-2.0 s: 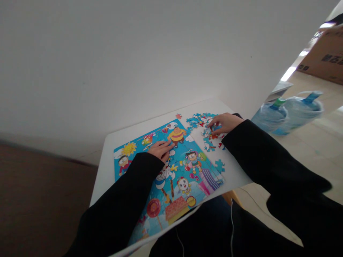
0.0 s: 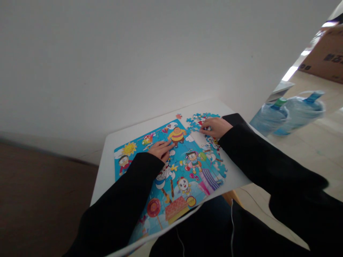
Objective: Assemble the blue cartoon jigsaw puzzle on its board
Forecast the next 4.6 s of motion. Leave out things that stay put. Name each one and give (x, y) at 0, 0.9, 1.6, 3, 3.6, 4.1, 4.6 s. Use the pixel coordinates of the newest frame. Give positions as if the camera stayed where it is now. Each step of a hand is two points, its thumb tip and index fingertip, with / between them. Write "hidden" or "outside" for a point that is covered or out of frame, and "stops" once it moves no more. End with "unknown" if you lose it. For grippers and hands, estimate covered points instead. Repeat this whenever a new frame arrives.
pink jigsaw piece: (179, 116) (177, 117) (177, 115) (167, 217) (165, 217) (169, 209) (170, 209)
left hand: (167, 150)/(174, 144) (167, 150)/(174, 144) (171, 151)/(176, 144) (169, 228)/(173, 215) (168, 228)/(172, 216) (164, 234)/(171, 220) (164, 232)/(171, 219)
right hand: (199, 131)/(200, 132) (176, 118)/(179, 116) (176, 115)/(177, 111) (184, 213)/(176, 210) (184, 218)/(170, 213) (182, 218)/(171, 210) (183, 217)/(172, 209)

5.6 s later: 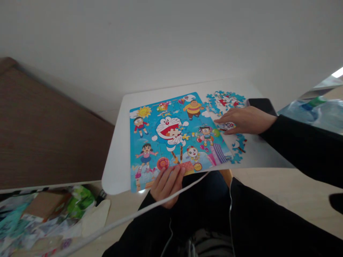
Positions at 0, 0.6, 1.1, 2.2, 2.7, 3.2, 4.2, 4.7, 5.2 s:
jigsaw piece with brown stripe: (221, 126) (195, 141) (183, 152) (183, 154) (182, 153) (180, 149) stops
left hand: (180, 177)/(184, 171) (185, 177)/(189, 170) (187, 177)/(189, 170) (187, 173)/(189, 167) (185, 171)/(188, 163) (186, 173)/(185, 161) (187, 169)/(182, 156) (184, 166)/(184, 157) (191, 175)/(188, 163)
right hand: (225, 131)/(215, 123) (197, 143)/(194, 140) (184, 150)/(183, 150) (187, 156)/(187, 157) (198, 163)/(192, 162) (247, 158)/(235, 151) (226, 109)/(224, 107) (215, 113)/(213, 103) (221, 109)/(225, 105)

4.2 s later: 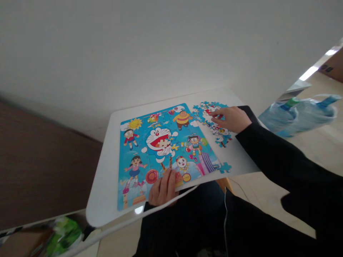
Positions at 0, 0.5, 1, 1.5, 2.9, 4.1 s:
light blue jigsaw piece: hidden (204, 116) (208, 115) (200, 135) (210, 131) hidden
left hand: (179, 183)/(174, 170) (176, 181)/(176, 171) (185, 189)/(180, 177) (192, 189)/(184, 173) (182, 188)/(179, 175) (179, 185)/(178, 175)
right hand: (212, 118)/(210, 116) (203, 123)/(199, 113) (206, 119)/(210, 115) (199, 142)/(202, 128) (212, 130)/(208, 127) (224, 131)/(218, 123)

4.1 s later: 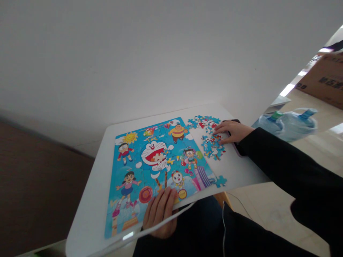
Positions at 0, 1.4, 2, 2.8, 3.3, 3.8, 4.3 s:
cream and white jigsaw piece: (159, 158) (159, 158) (170, 151) (171, 154) hidden hidden hidden
white patterned jigsaw piece: (162, 166) (162, 166) (174, 156) (175, 158) hidden hidden hidden
blue and yellow jigsaw piece: (170, 161) (170, 161) (180, 157) hidden hidden hidden hidden
right hand: (218, 144)/(212, 136) (182, 159)/(177, 155) (176, 161)/(172, 157) (171, 163)/(167, 151) (166, 168)/(162, 154) (158, 163)/(162, 156) (157, 167)/(162, 160)

